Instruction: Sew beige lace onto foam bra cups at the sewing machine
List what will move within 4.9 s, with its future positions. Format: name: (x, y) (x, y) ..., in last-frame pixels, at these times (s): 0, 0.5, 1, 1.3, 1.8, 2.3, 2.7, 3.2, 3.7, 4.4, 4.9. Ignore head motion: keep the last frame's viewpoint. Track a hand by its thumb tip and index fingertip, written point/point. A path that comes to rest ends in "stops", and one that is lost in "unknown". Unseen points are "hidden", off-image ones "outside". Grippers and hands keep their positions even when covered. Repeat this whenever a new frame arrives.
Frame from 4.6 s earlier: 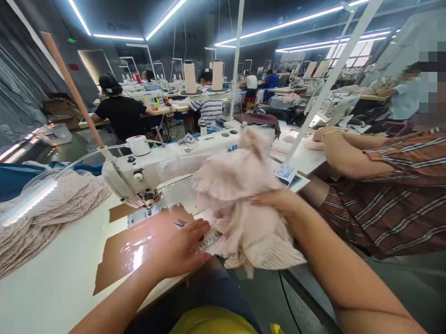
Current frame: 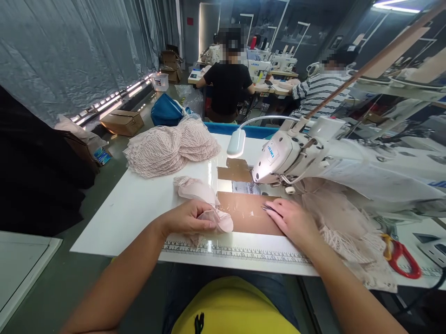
beige lace foam bra cup: (213, 221) (265, 274) (352, 241) (250, 248) (262, 252) (276, 269) (267, 260) (261, 251) (264, 234) (254, 258) (254, 256)
beige lace foam bra cup: (194, 189) (195, 188) (156, 193) stops
small metal thread snips: (273, 210) (295, 216) stops
left hand: (217, 227)/(220, 227) (223, 215)/(226, 203) (208, 233)/(214, 206) (263, 269)/(265, 255) (248, 254)/(250, 252) (254, 272)/(258, 249) (248, 253)/(253, 243) (233, 226)/(240, 223) (262, 282)/(253, 279) (250, 262)/(250, 249) (250, 241)/(245, 245)
right hand: (269, 209)/(263, 205) (271, 264)/(255, 256) (296, 256)/(283, 259) (259, 265)/(252, 271) (293, 247)/(295, 252) (276, 254)/(261, 248) (276, 244)/(266, 214) (284, 236)/(279, 249) (289, 227)/(283, 229) (258, 246)/(264, 256) (256, 242)/(257, 241)

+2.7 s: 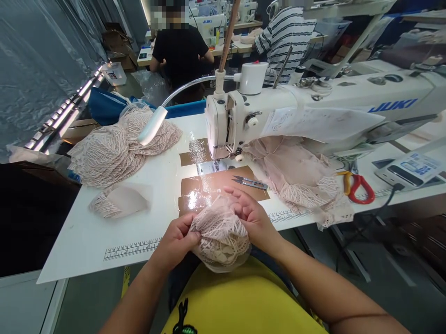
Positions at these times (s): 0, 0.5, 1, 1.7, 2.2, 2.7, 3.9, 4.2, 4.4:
beige lace foam bra cup: (222, 234) (217, 227) (215, 212) (200, 236) (204, 232) (202, 233) (214, 227) (177, 199) (164, 175)
left hand: (204, 233)/(212, 221) (186, 212)/(198, 206) (215, 257)/(207, 256) (202, 242)/(205, 229) (202, 222)/(202, 226) (201, 219)/(201, 225) (216, 215)/(212, 221) (166, 181)/(165, 184) (181, 170)/(178, 177)
right hand: (223, 218)/(220, 190) (232, 208)/(234, 220) (231, 198)/(233, 201) (208, 224)/(216, 232) (208, 221)/(212, 219) (224, 204)/(215, 202) (213, 210)/(222, 213) (231, 188)/(230, 189) (243, 179)/(239, 182)

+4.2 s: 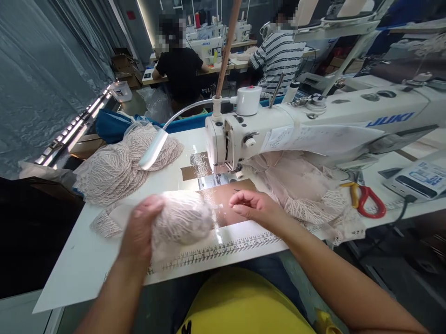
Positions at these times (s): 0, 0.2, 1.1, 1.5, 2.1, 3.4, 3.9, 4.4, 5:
beige lace foam bra cup: (178, 223) (164, 199) (203, 201) (201, 195) (201, 193) (181, 206) (132, 234) stops
beige lace foam bra cup: (111, 221) (111, 221) (111, 221) (111, 221) (111, 221) (300, 229) (198, 243) (214, 260) (215, 241)
left hand: (168, 202)/(167, 204) (182, 188)/(180, 196) (217, 191)/(223, 187) (216, 188)/(222, 184) (211, 190)/(214, 178) (192, 214)/(192, 202) (194, 287)/(204, 243) (193, 293)/(206, 220) (195, 255)/(201, 237)
right hand: (233, 207)/(232, 207) (244, 197)/(241, 199) (229, 193)/(224, 196) (231, 194)/(221, 193) (228, 191)/(219, 189) (352, 214)/(320, 189) (219, 283)/(212, 288) (213, 256)/(212, 257) (232, 221)/(231, 228)

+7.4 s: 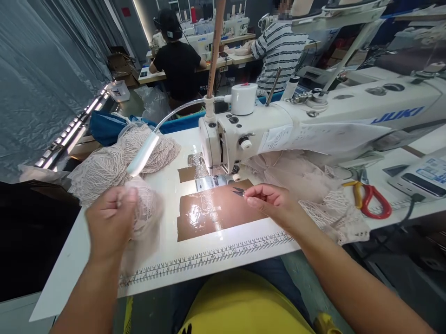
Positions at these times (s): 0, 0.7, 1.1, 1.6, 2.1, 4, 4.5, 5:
beige lace foam bra cup: (139, 212) (198, 197) (195, 194) (195, 185) (192, 185) (202, 199) (203, 203) (200, 223)
left hand: (141, 192)/(139, 196) (223, 200)/(222, 211) (215, 193)/(220, 189) (216, 196)/(217, 185) (213, 191)/(212, 178) unknown
right hand: (248, 199)/(245, 197) (229, 201)/(224, 203) (228, 196)/(220, 194) (230, 197)/(221, 197) (228, 197)/(220, 197) (212, 211)/(222, 209) (218, 219)/(228, 219) (220, 234)/(228, 234)

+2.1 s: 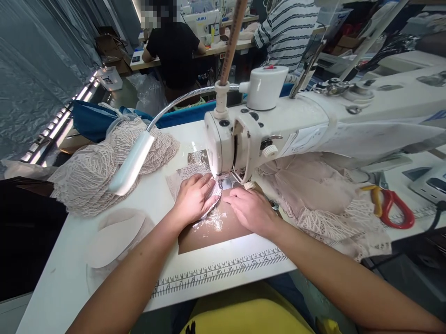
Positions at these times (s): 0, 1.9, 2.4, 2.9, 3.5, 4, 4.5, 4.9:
beige lace foam bra cup: (194, 189) (203, 202) (206, 211) (204, 234) (215, 235) (211, 235) (210, 228) (209, 225)
right hand: (234, 203)/(224, 203) (215, 215)/(225, 213) (223, 228)/(234, 228) (226, 247)/(235, 246) (233, 208)/(230, 211) (232, 209)/(227, 209) (233, 201)/(227, 201) (233, 200)/(227, 200)

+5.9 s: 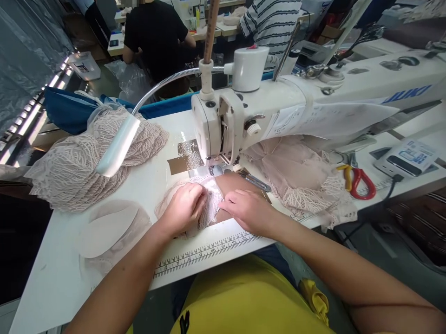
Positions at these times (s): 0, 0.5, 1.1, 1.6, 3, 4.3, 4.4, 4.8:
beige lace foam bra cup: (192, 204) (190, 203) (190, 204) (188, 202) (185, 200) (180, 179) (180, 178) (179, 175)
left hand: (205, 197)/(207, 201) (211, 208)/(220, 204) (212, 206)/(214, 207) (208, 208)/(218, 204) (206, 202)/(218, 190) (205, 185)/(215, 179) (204, 184)/(214, 178) (200, 178)/(213, 173)
right hand: (234, 210)/(223, 210) (236, 212)/(222, 209) (236, 212)/(223, 209) (235, 211)/(223, 209) (234, 203)/(225, 202) (224, 185)/(215, 181) stops

